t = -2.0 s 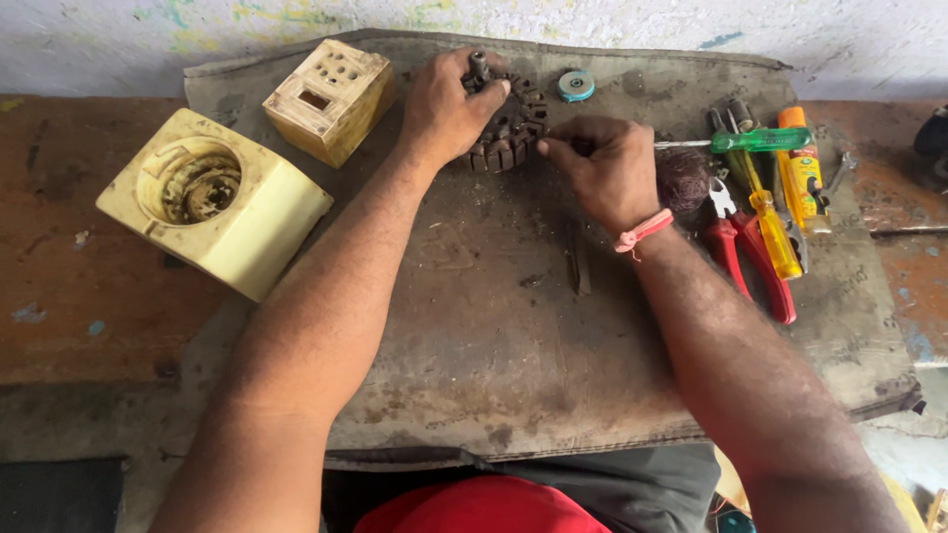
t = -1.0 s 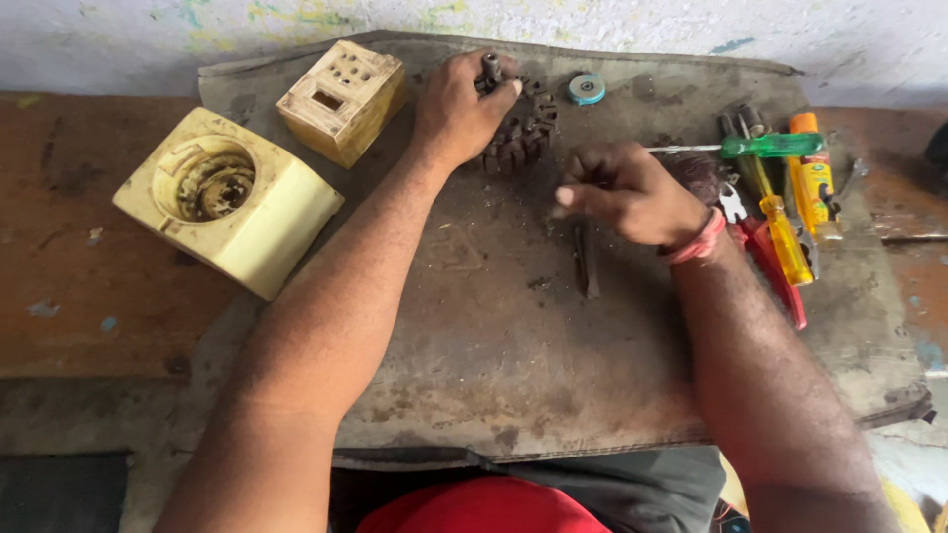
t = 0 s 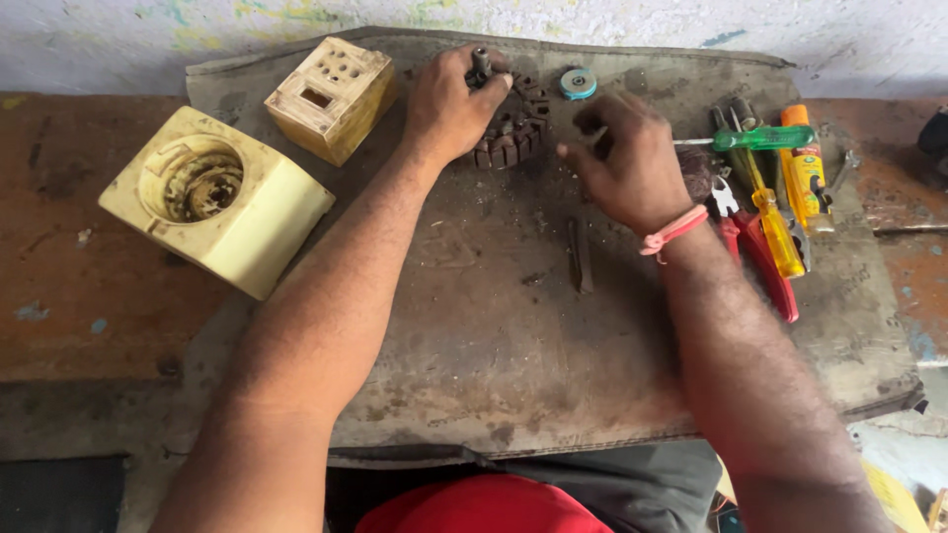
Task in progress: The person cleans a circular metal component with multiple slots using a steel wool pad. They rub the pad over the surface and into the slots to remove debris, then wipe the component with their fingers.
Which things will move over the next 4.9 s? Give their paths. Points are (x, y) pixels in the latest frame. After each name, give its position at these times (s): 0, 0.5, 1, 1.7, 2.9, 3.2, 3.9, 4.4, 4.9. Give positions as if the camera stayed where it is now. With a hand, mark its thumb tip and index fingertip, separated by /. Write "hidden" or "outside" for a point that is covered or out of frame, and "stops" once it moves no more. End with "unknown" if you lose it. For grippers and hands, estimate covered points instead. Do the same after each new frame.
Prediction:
round slotted metal stator with shaft: (504, 120) (505, 122) (505, 119) (500, 118) (484, 104) stops
small dark wad of fine wire: (600, 144) (554, 163) (579, 187) (560, 171) (721, 102) (743, 102) (584, 160) (582, 164) (654, 117)
left hand: (505, 80)/(502, 68) (503, 84)/(500, 74) (503, 82)/(498, 72) (505, 78)/(497, 64) (572, 158)/(568, 151) (581, 146)/(578, 87) (572, 133)/(573, 117) (595, 109)/(582, 106) (563, 160)/(560, 133)
right hand: (562, 148)/(575, 131) (543, 161)/(543, 151) (540, 205)/(545, 202) (528, 176)/(536, 181) (668, 89)/(684, 102) (701, 67)/(714, 105) (542, 190)/(555, 119) (550, 184)/(544, 163) (615, 105)/(625, 115)

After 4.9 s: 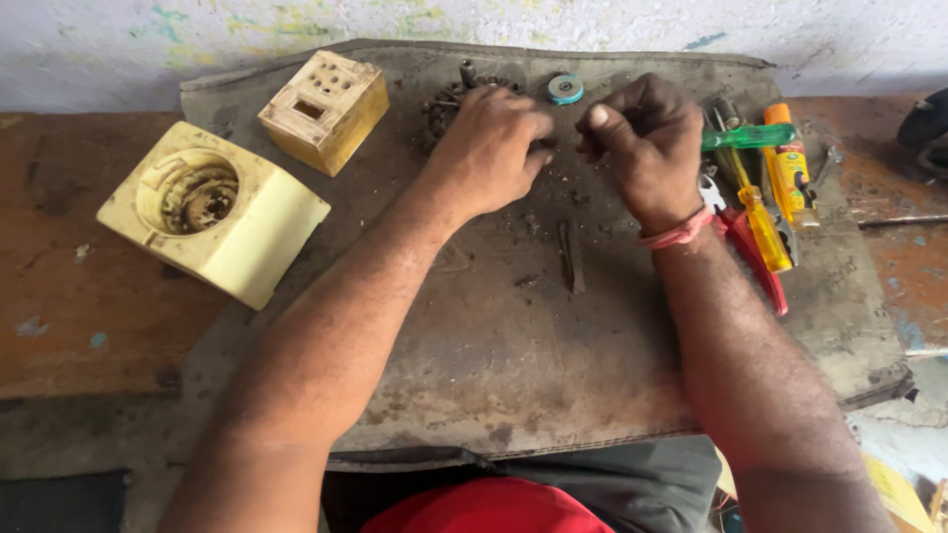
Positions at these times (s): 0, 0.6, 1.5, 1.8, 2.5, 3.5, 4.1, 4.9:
round slotted metal stator with shaft: (465, 110) (462, 110) (471, 107) (471, 107) (472, 108) (473, 107) (474, 106) (494, 128)
small dark wad of fine wire: (634, 121) (636, 127) (595, 154) (565, 175) (623, 146) (551, 179) (621, 135) (615, 133)
left hand: (549, 165)/(546, 139) (549, 155)/(536, 137) (545, 168)/(528, 158) (557, 171)/(540, 167) (541, 164)/(546, 129) (546, 168)/(541, 160) (536, 165)/(537, 154) (527, 105)/(529, 96)
right hand: (596, 110)/(607, 120) (640, 98)/(641, 110) (559, 169)/(563, 136) (530, 194)/(534, 193) (642, 103)/(615, 129) (518, 195)/(517, 179) (609, 110)/(610, 114) (566, 128)/(563, 147)

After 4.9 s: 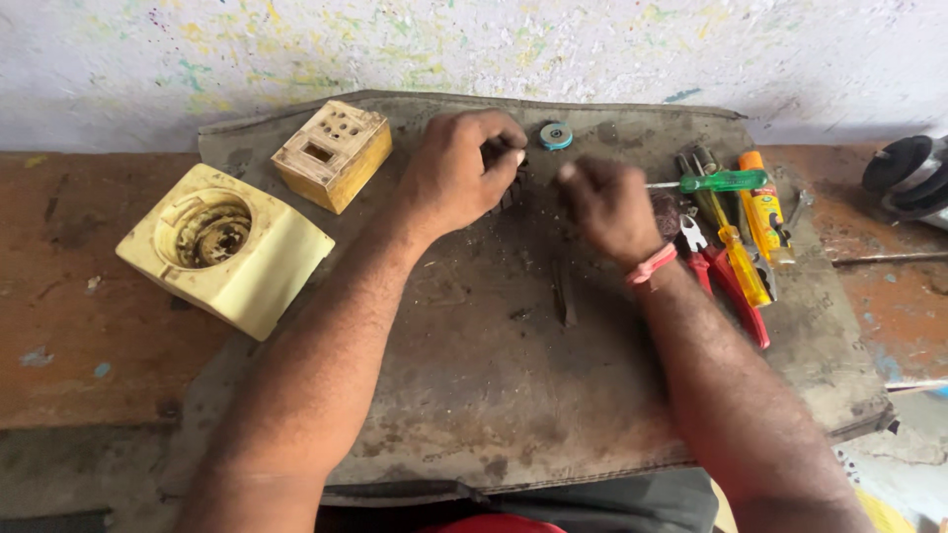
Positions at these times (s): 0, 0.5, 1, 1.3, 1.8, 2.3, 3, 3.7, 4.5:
round slotted metal stator with shaft: (492, 172) (481, 156) (483, 160) (469, 152) (465, 157) (468, 157) (491, 171) (477, 154) (482, 158)
small dark wad of fine wire: (602, 178) (599, 177) (562, 217) (634, 175) (615, 185) (603, 175) (581, 192) (559, 209) (615, 180)
left hand: (521, 152)/(523, 144) (492, 198)/(497, 194) (521, 179)/(516, 177) (525, 221)/(542, 181) (528, 177)/(531, 157) (519, 169)/(519, 168) (520, 150)/(517, 148) (534, 205)/(527, 201) (518, 199)/(510, 197)
right hand: (557, 172)/(555, 188) (607, 145)/(578, 158) (535, 230)/(547, 234) (660, 128)/(632, 149) (623, 146)/(608, 164) (575, 162)/(574, 184) (567, 168)/(561, 181) (526, 236)/(529, 216) (610, 146)/(592, 157)

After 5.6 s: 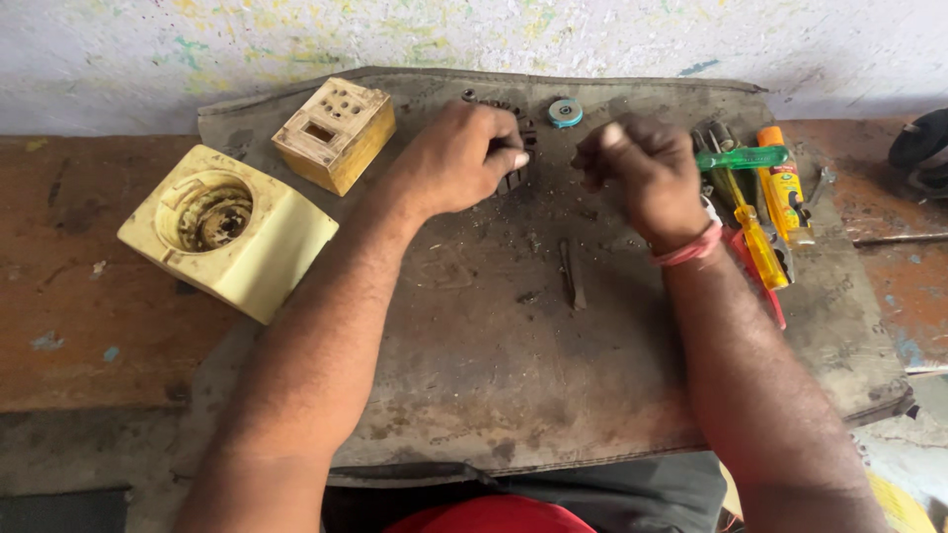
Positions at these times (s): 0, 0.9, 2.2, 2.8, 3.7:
round slotted metal stator with shaft: (492, 145) (477, 131) (478, 135) (481, 132) (470, 134)
small dark wad of fine wire: (606, 157) (582, 170) (622, 170) (569, 194) (593, 171)
left hand: (519, 165)/(512, 163) (536, 194)/(535, 164) (540, 182)/(547, 134) (549, 211)/(548, 208) (525, 165)/(535, 143)
right hand: (598, 132)/(584, 146) (591, 142)/(569, 167) (624, 128)/(612, 155) (533, 229)/(536, 203) (590, 144)/(571, 170)

